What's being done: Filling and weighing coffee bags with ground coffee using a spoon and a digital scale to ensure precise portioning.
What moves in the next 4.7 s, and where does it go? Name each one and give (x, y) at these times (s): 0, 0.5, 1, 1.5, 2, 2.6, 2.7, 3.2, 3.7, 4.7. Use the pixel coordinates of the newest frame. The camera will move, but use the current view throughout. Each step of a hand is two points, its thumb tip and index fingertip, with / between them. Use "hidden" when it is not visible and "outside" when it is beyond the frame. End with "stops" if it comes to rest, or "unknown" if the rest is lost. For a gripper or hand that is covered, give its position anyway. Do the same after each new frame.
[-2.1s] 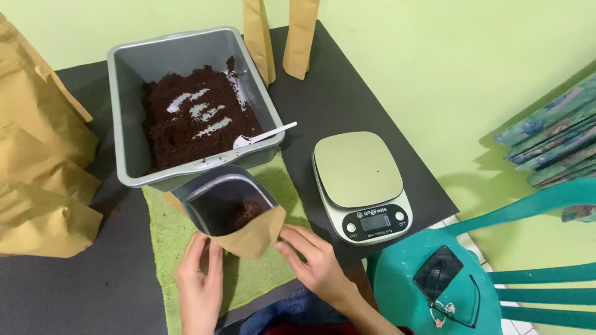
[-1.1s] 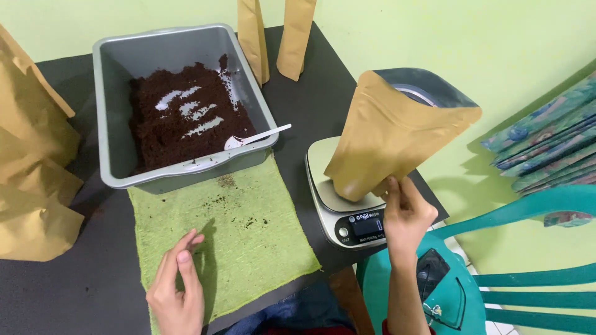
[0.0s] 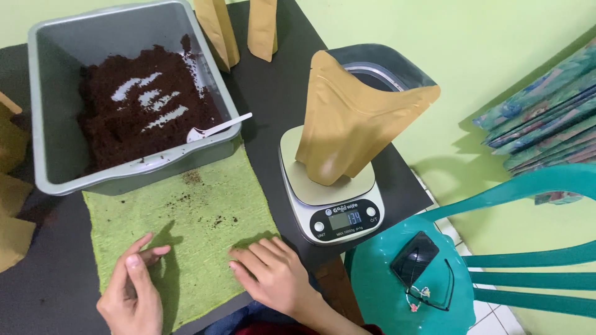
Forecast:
kraft paper coffee pouch: (359, 116) (359, 116) (359, 116) (361, 118) (199, 207) (199, 234) (204, 235) (202, 264) (201, 265) (165, 283)
left hand: (134, 256)/(148, 234) (134, 253)/(148, 233) (134, 256)/(146, 235) (143, 265)/(155, 242) (184, 276)/(153, 232) (200, 282)/(186, 244) (201, 281)/(187, 255) (185, 280)/(180, 249) (195, 274)/(178, 237) (163, 283)/(138, 256)
right hand: (231, 262)/(232, 257) (236, 260)/(235, 257) (379, 242)/(344, 220) (371, 153)/(365, 171) (233, 228)/(232, 234) (206, 277)/(207, 239) (210, 265)/(213, 235) (199, 271)/(200, 238) (205, 260)/(202, 226) (184, 277)/(191, 223)

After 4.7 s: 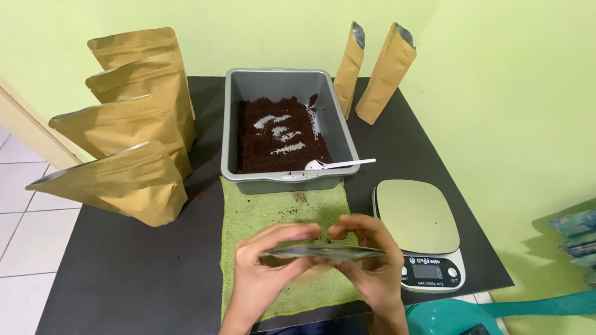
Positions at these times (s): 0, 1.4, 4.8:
left hand: (318, 255)/(316, 229) (322, 249)/(322, 241) (316, 248)/(307, 231)
right hand: (331, 257)/(342, 219) (346, 249)/(341, 249) unknown

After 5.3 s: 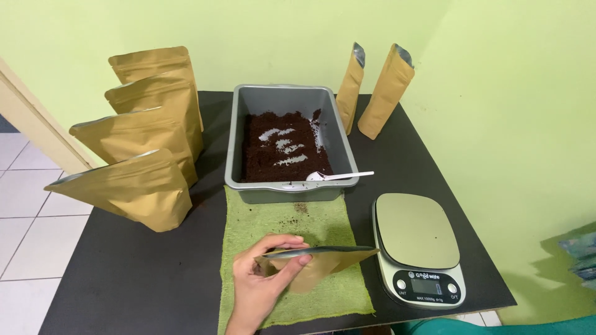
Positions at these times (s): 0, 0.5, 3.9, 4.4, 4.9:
left hand: (309, 261)/(301, 241) (304, 263)/(292, 236) (310, 262)/(307, 255) (307, 257)/(302, 239) (280, 260)/(281, 251)

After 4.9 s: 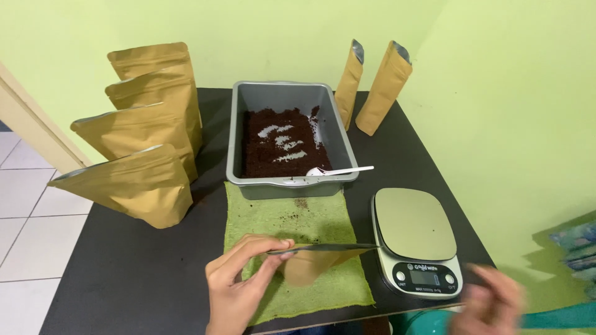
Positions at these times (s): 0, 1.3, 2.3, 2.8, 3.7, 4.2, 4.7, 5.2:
kraft paper coffee pouch: (315, 258) (277, 244) (108, 242) stops
kraft paper coffee pouch: (384, 88) (384, 88) (383, 90) (402, 77) (252, 247) (269, 257) (285, 252) (261, 250)
white plastic spoon: (337, 171) (337, 171) (337, 171) (337, 171) (326, 171) (318, 117) (273, 129) (300, 153)
left hand: (285, 253)/(286, 243) (234, 244)/(250, 224) unknown
right hand: (446, 279)/(454, 262) (309, 230)/(309, 222) (394, 72)/(407, 58) (416, 108)/(441, 120) (328, 164)/(341, 169) (327, 113)/(333, 118) (270, 127)/(275, 130) (313, 141)/(306, 144)

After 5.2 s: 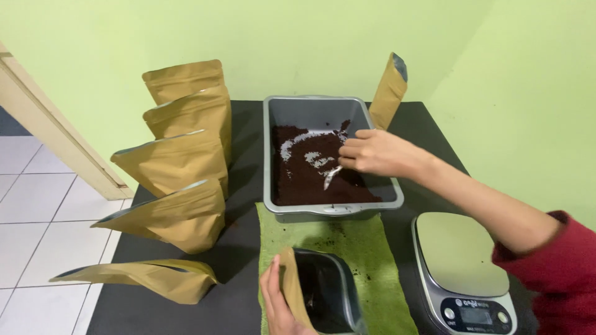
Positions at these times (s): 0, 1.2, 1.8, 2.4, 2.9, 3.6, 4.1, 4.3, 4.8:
kraft paper coffee pouch: (317, 293) (312, 283) (243, 270) (287, 265) (299, 258) (364, 272) (366, 274) (372, 284) (369, 291)
white plastic spoon: (335, 171) (303, 164) (334, 178) (349, 201) (355, 202) (297, 138) (332, 131) (316, 147) (327, 170)
left hand: (293, 294)/(275, 256) (307, 296)/(271, 261) (305, 281)/(249, 265) (323, 281)/(247, 253) (328, 280)/(252, 243) (335, 272)/(328, 243) (352, 297)/(322, 242) (352, 297)/(327, 247) (351, 302)/(336, 258)
right hand: (352, 160)/(345, 163) (319, 160)/(317, 163) (348, 179)/(355, 179) (370, 205)/(363, 197) (368, 216)/(365, 198) (315, 141)/(309, 141) (352, 132)/(341, 128) (340, 154)/(325, 151) (352, 155)/(339, 159)

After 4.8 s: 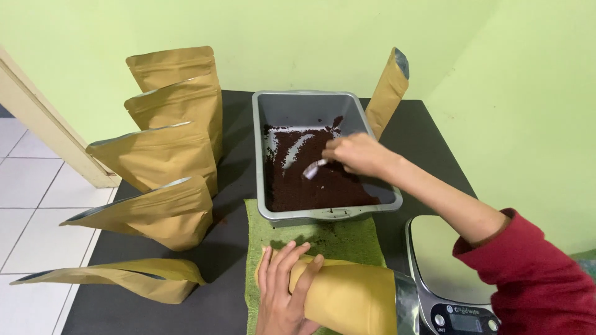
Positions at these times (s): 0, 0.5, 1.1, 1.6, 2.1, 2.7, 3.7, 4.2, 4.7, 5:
kraft paper coffee pouch: (349, 296) (347, 298) (353, 302) (346, 299) (346, 293) (311, 240) (324, 231) (294, 226) (280, 231) (287, 232)
white plastic spoon: (319, 166) (342, 159) (331, 193) (297, 159) (313, 169) (338, 162) (383, 202) (369, 157) (319, 167) (311, 181)
left hand: (333, 304)/(319, 258) (333, 302)/(321, 259) (342, 310)/(330, 266) (345, 311)/(316, 260) (343, 307)/(316, 253) (321, 278)/(269, 231) (327, 262)/(287, 225) (311, 262)/(257, 225) (298, 260)/(242, 228) (300, 263)/(245, 228)
right hand: (344, 152)/(331, 155) (358, 150)/(360, 152) (337, 184)/(334, 200) (317, 156)/(311, 153) (326, 167)/(320, 173) (344, 157)/(343, 168) (397, 194)/(393, 205) (394, 163)/(388, 162) (340, 161)/(334, 165) (318, 175)/(317, 185)

